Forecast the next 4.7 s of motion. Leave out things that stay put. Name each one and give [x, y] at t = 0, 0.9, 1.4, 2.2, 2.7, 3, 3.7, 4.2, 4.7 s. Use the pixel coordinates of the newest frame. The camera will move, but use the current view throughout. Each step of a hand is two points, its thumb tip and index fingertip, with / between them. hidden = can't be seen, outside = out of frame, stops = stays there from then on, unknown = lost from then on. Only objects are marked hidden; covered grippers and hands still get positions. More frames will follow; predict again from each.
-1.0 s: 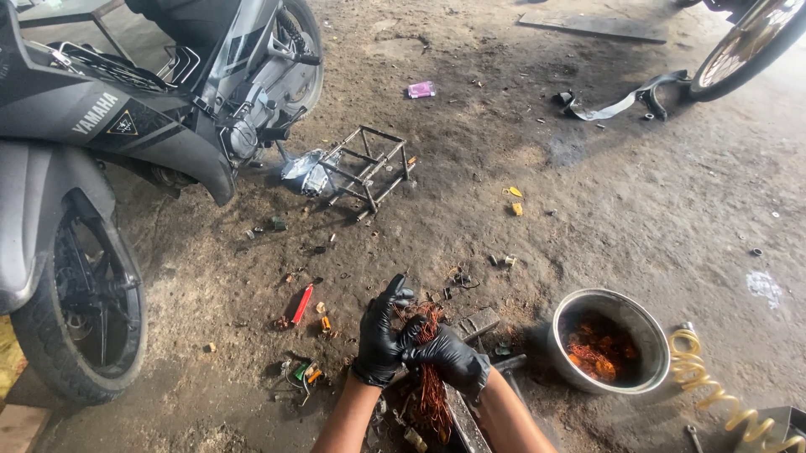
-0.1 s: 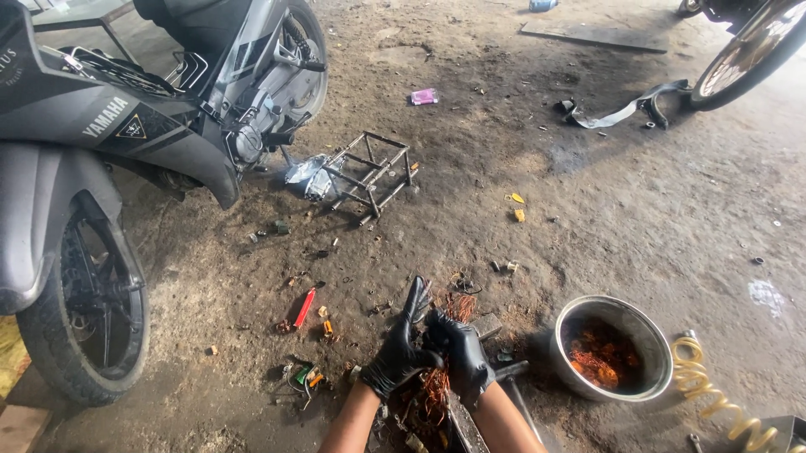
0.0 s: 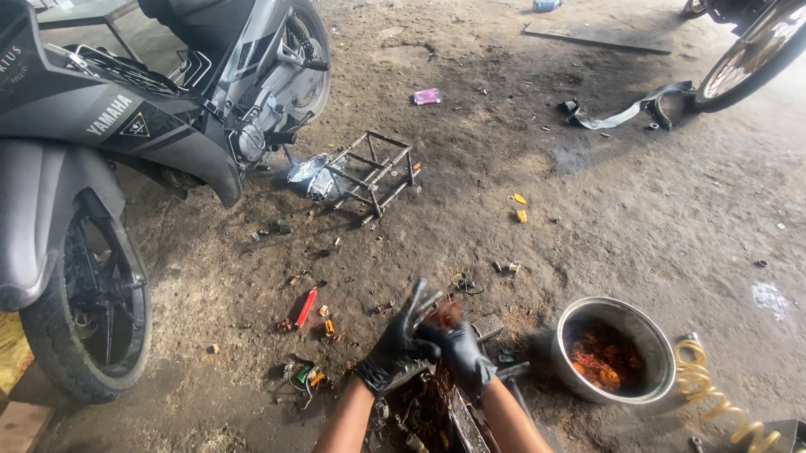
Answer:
bundle of copper wire: [443, 346] [402, 356] [407, 333] [448, 334] [427, 340] [417, 332] [414, 337] [408, 364] [417, 353]
left hand: [438, 349]/[418, 273] [392, 287]/[396, 317] [410, 294]/[405, 301] [412, 344]/[416, 299] [430, 332]/[439, 326] [410, 319]/[415, 315] [393, 301]/[422, 304] [390, 296]/[400, 332] [392, 295]/[406, 331]
right hand: [426, 325]/[420, 318] [392, 376]/[390, 371] [408, 361]/[404, 358] [463, 322]/[457, 310] [432, 349]/[427, 345] [434, 318]/[421, 314] [416, 354]/[410, 352] [399, 387]/[396, 378] [418, 362]/[424, 361]

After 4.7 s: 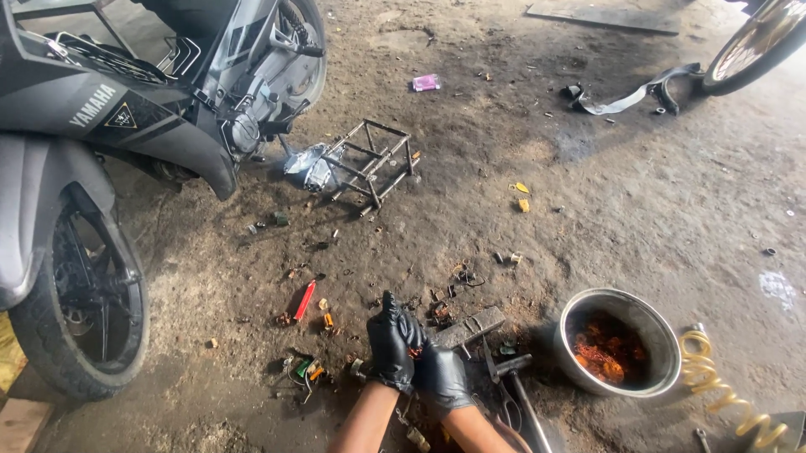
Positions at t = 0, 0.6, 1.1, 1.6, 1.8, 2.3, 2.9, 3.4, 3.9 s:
bundle of copper wire: [413, 352] [391, 348] [405, 337] [405, 350] [420, 354] [470, 346] [612, 315] stops
left hand: [387, 294]/[401, 331] [349, 288]/[368, 326] [386, 291]/[413, 310] [380, 288]/[391, 315] [400, 290]/[413, 296] [380, 287]/[401, 296] [374, 330]/[372, 334] [370, 411]/[363, 381] [373, 383]/[373, 358]
right hand: [416, 360]/[421, 359] [395, 365]/[400, 319] [398, 366]/[398, 369] [403, 363]/[398, 346] [428, 346]/[407, 353] [509, 321]/[460, 320] [578, 326]/[538, 313] [445, 354]/[439, 363] [435, 350]/[428, 359]

